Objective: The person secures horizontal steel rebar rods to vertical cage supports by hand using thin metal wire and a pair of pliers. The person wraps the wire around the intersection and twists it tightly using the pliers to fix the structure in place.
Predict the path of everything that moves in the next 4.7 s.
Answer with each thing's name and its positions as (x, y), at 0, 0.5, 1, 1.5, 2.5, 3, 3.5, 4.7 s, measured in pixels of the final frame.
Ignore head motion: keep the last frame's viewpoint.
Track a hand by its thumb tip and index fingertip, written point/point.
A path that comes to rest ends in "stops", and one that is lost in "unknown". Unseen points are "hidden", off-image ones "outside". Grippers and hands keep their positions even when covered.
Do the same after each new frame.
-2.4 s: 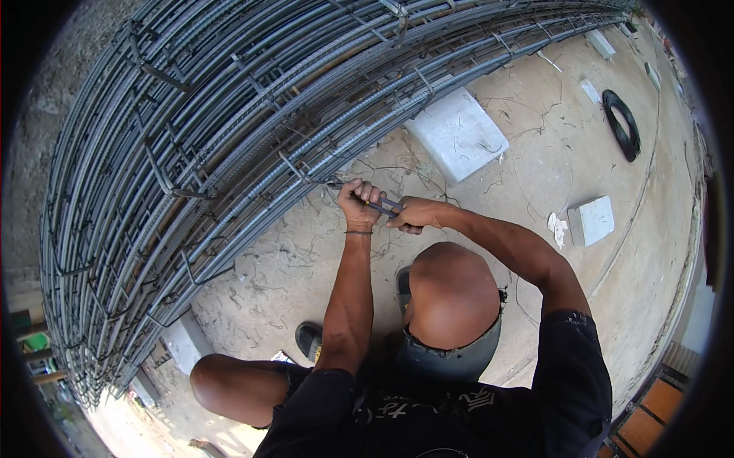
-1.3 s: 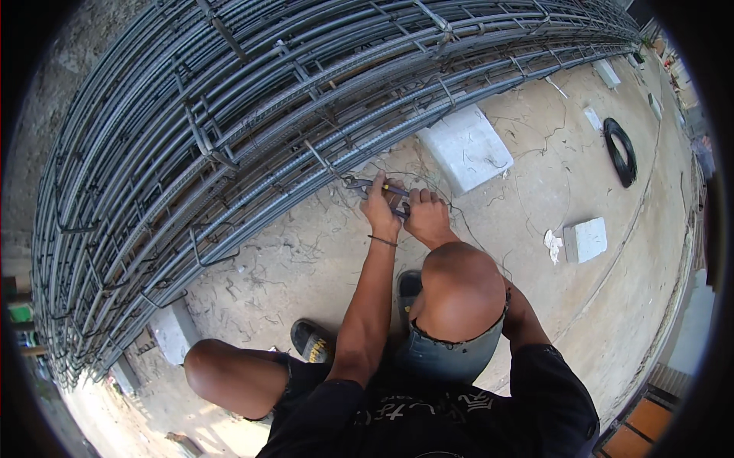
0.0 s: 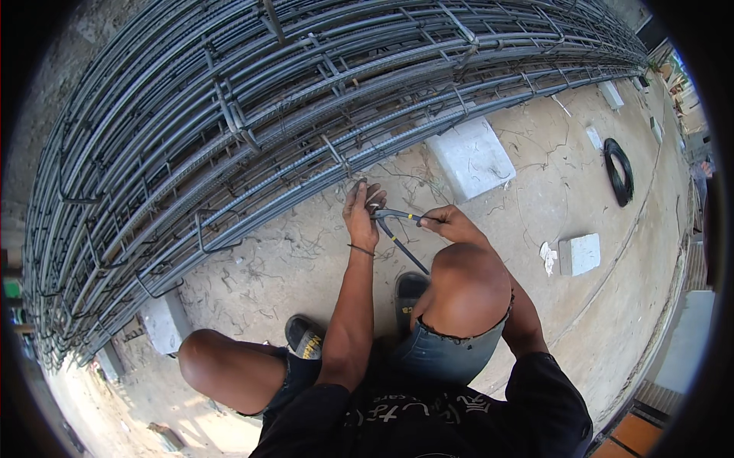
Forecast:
long-handled pliers with yellow bands: (392, 222) (411, 222) stops
thin metal tie wire: hidden (360, 197) (360, 182) (358, 189) (326, 140) (340, 132) (342, 137) (356, 168)
left hand: (364, 185)/(366, 182) (339, 195)/(339, 189) (361, 175)/(355, 178) (359, 192)/(362, 192) (304, 158)/(303, 138) (316, 160)/(321, 136) (326, 156)/(330, 136) (331, 153)/(336, 133)
right hand: (422, 223)/(423, 225) (384, 202)/(388, 195) (430, 222)/(434, 214) (432, 227)/(435, 223) (376, 133)/(379, 120) (371, 127)/(380, 119) (388, 124)/(395, 90) (387, 177)/(383, 174)

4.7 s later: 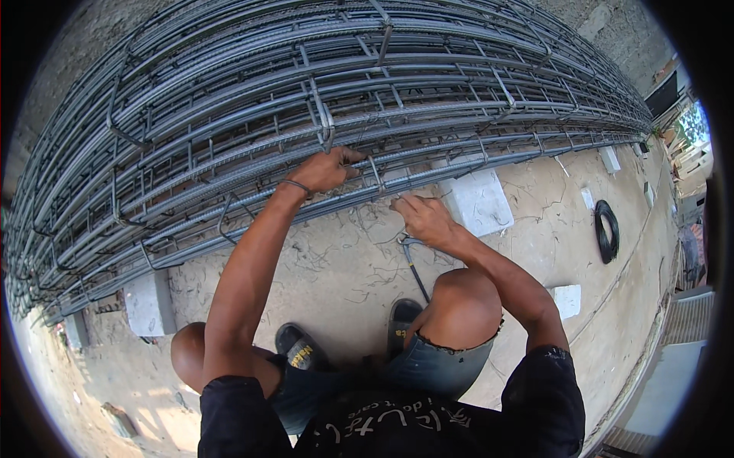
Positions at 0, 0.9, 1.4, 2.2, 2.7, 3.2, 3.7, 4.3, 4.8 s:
thin metal tie wire: (378, 192) (392, 167) (378, 161) (367, 158) (366, 157) (373, 157) (373, 161) (368, 160) (365, 157)
left hand: (358, 174)/(364, 158) (347, 175)/(360, 157) (352, 174)/(364, 154) (356, 157)/(349, 158) (373, 169)/(365, 155) (371, 162)/(361, 155) (375, 188)/(370, 175) (358, 161)/(350, 148) (368, 166)/(361, 153)
right hand: (405, 205)/(403, 202) (433, 173)/(428, 165) (402, 176)/(393, 166) (390, 178)/(386, 168) (387, 165)/(383, 155) (400, 164)/(395, 153) (392, 175)/(391, 164) (387, 173)/(385, 163) (385, 164)/(381, 154)

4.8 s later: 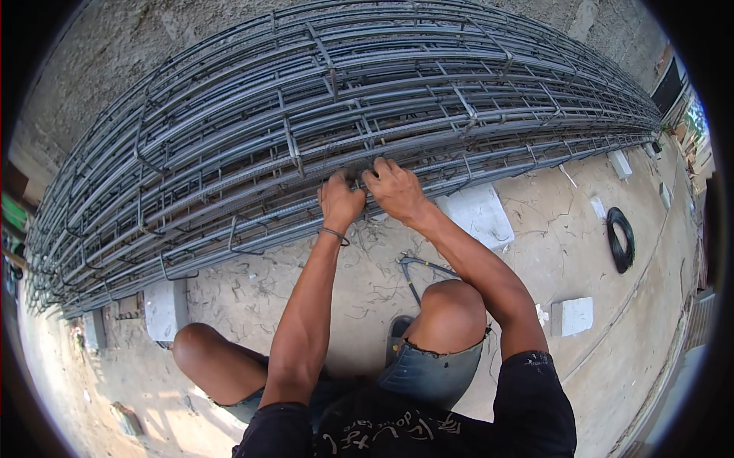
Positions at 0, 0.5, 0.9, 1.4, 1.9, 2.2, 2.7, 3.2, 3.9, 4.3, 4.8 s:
thin metal tie wire: (358, 181) (356, 178) (372, 179) (362, 187) (367, 183) (364, 187) (364, 189) (361, 186) (367, 181) stops
left hand: (362, 189)/(356, 177) (364, 184)/(357, 173) (321, 242)/(318, 237) (374, 209)/(358, 195) (365, 189)/(359, 201) (370, 196)/(361, 205) (374, 200)/(371, 201) (381, 198)/(379, 203) (384, 190)/(383, 194) (378, 186)/(378, 191) (377, 180)/(378, 188)

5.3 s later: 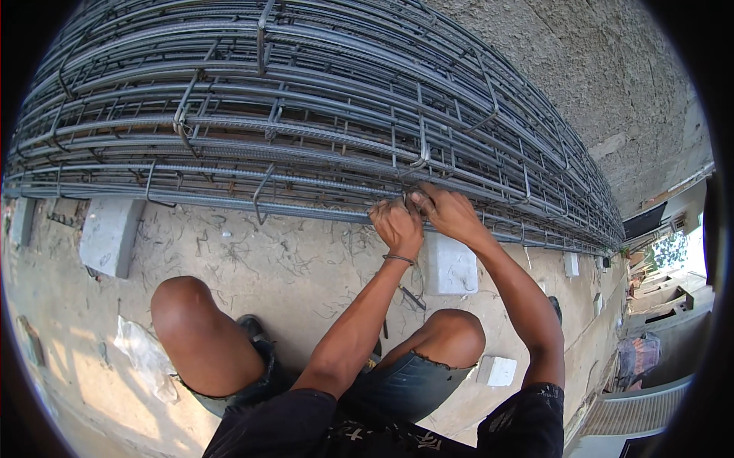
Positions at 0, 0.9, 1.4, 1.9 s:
right hand: (420, 196)/(424, 185) (429, 207)/(425, 197) (419, 196)/(409, 179) (421, 208)/(423, 206)

